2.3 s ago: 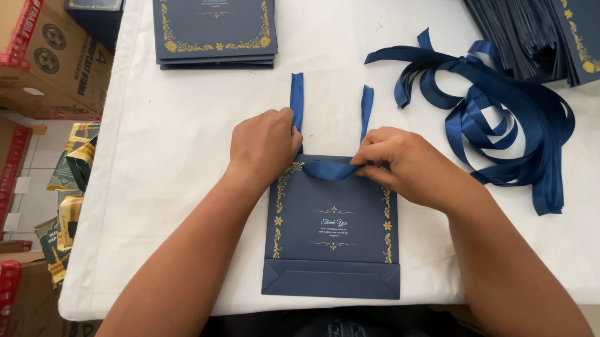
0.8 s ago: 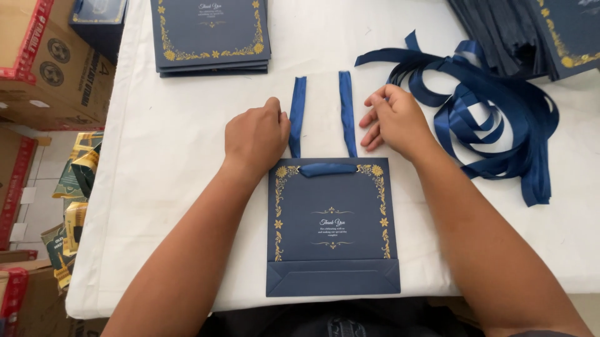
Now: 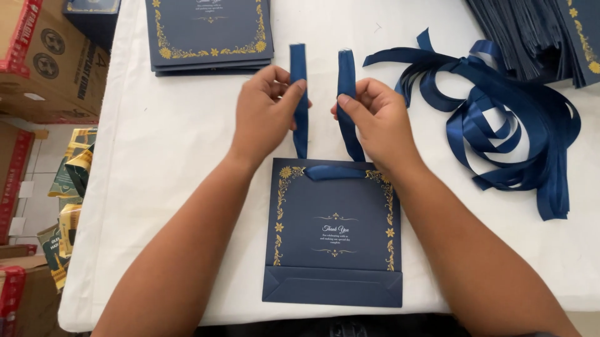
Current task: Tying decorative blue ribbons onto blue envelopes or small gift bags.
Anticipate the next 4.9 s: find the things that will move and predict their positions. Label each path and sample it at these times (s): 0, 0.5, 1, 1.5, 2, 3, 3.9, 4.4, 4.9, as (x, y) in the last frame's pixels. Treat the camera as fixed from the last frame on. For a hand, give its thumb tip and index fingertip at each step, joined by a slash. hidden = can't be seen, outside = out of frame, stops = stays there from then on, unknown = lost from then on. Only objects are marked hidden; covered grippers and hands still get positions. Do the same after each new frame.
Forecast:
navy gift bag with gold border: (335, 232) (335, 232) (335, 232) (335, 232) (335, 232) (335, 232) (335, 208) (338, 194) (332, 198)
blue satin ribbon: (334, 171) (328, 128) (322, 127) (331, 135) (328, 135) (319, 123) (333, 109) (331, 114) (319, 121)
left hand: (303, 84)/(299, 90) (316, 96)/(323, 93) (321, 89)/(335, 82) (325, 106)/(339, 93) (328, 100)/(343, 105) (294, 75)/(313, 73) (312, 82)/(328, 85) (318, 107)/(323, 50) (302, 123)/(319, 85)
right hand: (339, 98)/(336, 102) (327, 105)/(332, 112) (324, 103)/(324, 95) (320, 111)/(320, 116) (317, 118)/(319, 119) (315, 124)/(325, 135) (327, 115)/(324, 122) (323, 95)/(340, 123) (318, 120)/(325, 125)

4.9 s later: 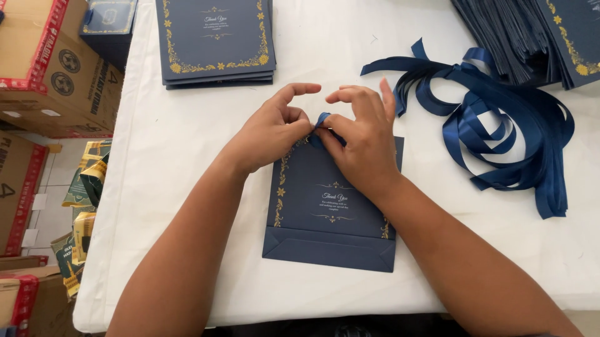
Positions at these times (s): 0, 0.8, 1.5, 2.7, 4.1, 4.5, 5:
blue satin ribbon: (321, 125) (327, 125) (333, 119) (325, 129) (330, 127) (337, 133) (330, 131)
left hand: (305, 127)/(320, 92) (320, 125)/(324, 82) (325, 121)/(326, 85) (320, 111)/(322, 85) (314, 103)/(312, 74) (334, 123)/(334, 98) (329, 122)/(330, 105)
right hand: (319, 124)/(326, 129) (333, 125)/(330, 128) (333, 113)/(338, 123) (324, 118)/(333, 119) (333, 112)/(331, 117) (333, 109)/(331, 115) (334, 114)/(330, 119)

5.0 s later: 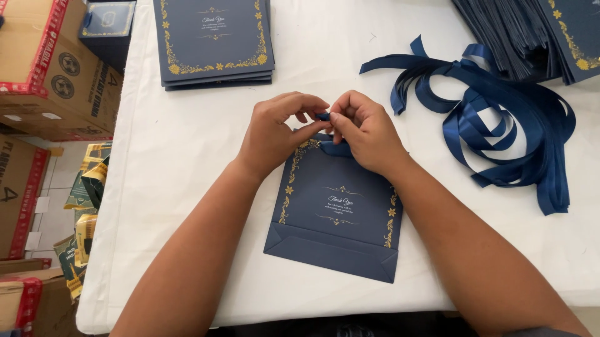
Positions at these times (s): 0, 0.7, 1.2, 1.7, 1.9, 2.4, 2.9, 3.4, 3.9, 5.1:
left hand: (326, 122)/(327, 105) (319, 111)/(320, 110) (321, 108)/(319, 110) (318, 105)/(316, 109) (322, 112)/(321, 114) (317, 105)/(317, 108) (316, 103)/(316, 107) (327, 120)/(328, 103) (317, 122)/(320, 113) (309, 121)/(312, 115)
right hand: (332, 114)/(328, 119) (331, 114)/(329, 117) (329, 113)/(328, 112) (335, 108)/(331, 108) (333, 119)/(332, 116) (332, 108)/(328, 109) (333, 107)/(330, 113) (328, 112)/(327, 120) (328, 112)/(327, 123) (326, 111)/(325, 126)

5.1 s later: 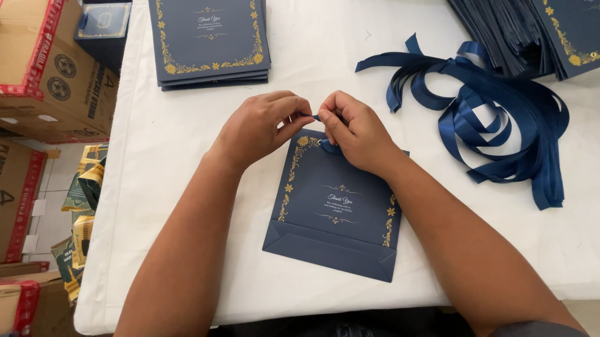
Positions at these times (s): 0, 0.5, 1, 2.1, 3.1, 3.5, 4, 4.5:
navy gift bag with gold border: (337, 205) (340, 209) (428, 302) (411, 268) (377, 242) (428, 152) (243, 119) outside
blue satin ribbon: (327, 139) (343, 126) (438, 258) (395, 261) (368, 197) (359, 98) (179, 155) (194, 41)
left hand: (306, 119)/(308, 113) (322, 140)/(317, 134) outside outside (341, 212)/(328, 158) (325, 140)/(307, 104) (178, 102)/(210, 96) (132, 72)/(124, 62)
right hand: (322, 109)/(321, 124) (349, 89)/(363, 79) (482, 322)/(476, 246) outside/(455, 292) (549, 251)/(545, 181) (434, 214)/(444, 181) (278, 66)/(250, 30) outside

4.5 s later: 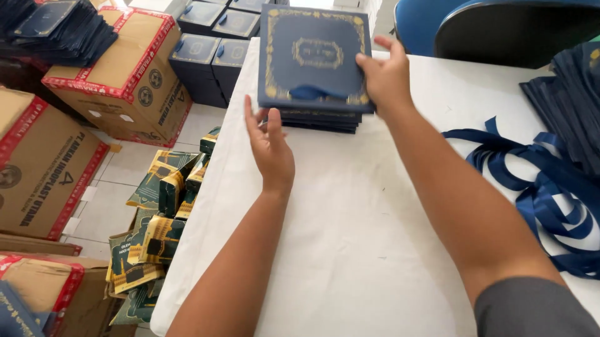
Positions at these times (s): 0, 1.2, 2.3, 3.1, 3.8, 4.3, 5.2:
navy gift bag with gold border: (316, 56) (313, 81) (329, 75) stops
navy gift bag with gold border: outside outside outside (421, 272) (415, 280) (423, 282) (426, 280)
blue satin ribbon: hidden hidden hidden hidden (566, 167) (571, 195) (584, 266)
left hand: (277, 111)/(261, 100) (316, 143)/(306, 108) (419, 213)/(413, 169) (450, 298)/(457, 232) (443, 306)/(457, 242) (441, 299)/(468, 236) (443, 255)/(429, 255)
right hand: (360, 57)/(373, 44) (294, 75)/(307, 50) outside (502, 236)/(501, 234) (560, 172)/(568, 178) unknown

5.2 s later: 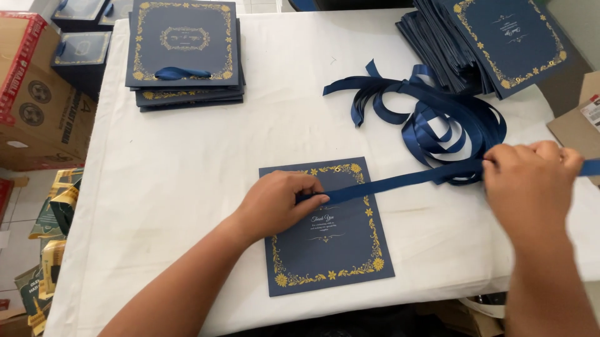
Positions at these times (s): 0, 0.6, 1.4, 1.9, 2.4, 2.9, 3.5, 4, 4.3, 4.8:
blue satin ribbon: (441, 173) (428, 175) (434, 171) (432, 168) (434, 166) (434, 162) (434, 163) (435, 169) (436, 172) (443, 174)
left hand: (325, 196)/(316, 200) (320, 176)/(306, 157) (314, 177)/(320, 174) (319, 174)/(319, 165) (319, 175)/(322, 170) (313, 179)/(322, 176) (318, 175)/(322, 167) (315, 176)/(316, 182) (321, 164)/(322, 148) (319, 184)/(316, 168)
right hand: (482, 162)/(481, 161) (319, 192)/(315, 162) (329, 176)/(328, 171) (331, 172)/(329, 171) (330, 177)/(329, 173) (331, 178)/(324, 178) (331, 173)/(329, 175) (327, 179)/(325, 176) (334, 173)/(334, 172) (340, 160)/(340, 163)

